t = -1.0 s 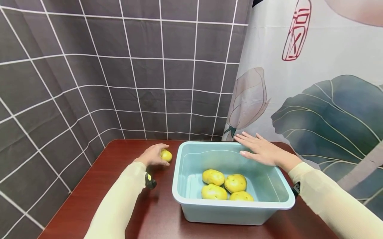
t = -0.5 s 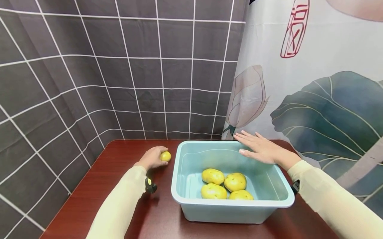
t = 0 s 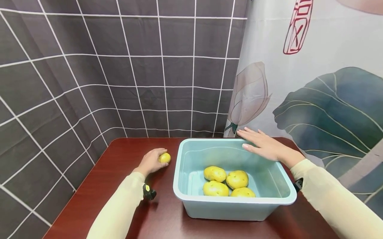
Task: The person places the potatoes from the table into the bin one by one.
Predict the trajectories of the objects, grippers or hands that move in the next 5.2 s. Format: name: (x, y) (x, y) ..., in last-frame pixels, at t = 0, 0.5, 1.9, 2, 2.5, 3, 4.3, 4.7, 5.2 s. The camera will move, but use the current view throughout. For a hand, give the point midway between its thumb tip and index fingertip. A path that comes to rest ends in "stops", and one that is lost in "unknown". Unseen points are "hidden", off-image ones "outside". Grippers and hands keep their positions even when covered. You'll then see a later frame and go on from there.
yellow potato: (164, 158) (163, 159) (160, 175) (159, 175) (155, 177) (155, 175) (154, 168) (153, 165) (156, 161)
left hand: (169, 157) (168, 158) (166, 173) (165, 174) (158, 178) (158, 176) (158, 169) (157, 166) (160, 162)
right hand: (244, 140) (254, 136) (252, 144) stops

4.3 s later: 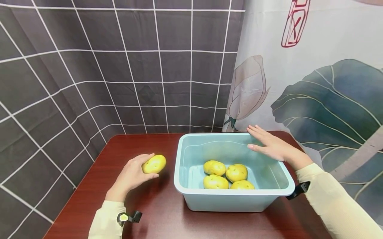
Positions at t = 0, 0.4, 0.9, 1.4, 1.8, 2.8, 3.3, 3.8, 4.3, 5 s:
yellow potato: (154, 164) (153, 161) (156, 157) (162, 152) (174, 149) (208, 140) (218, 142) (223, 152) (220, 160) (218, 167)
left hand: (158, 166) (157, 162) (160, 159) (168, 155) (180, 151) (214, 142) (223, 144) (227, 153) (224, 162) (220, 169)

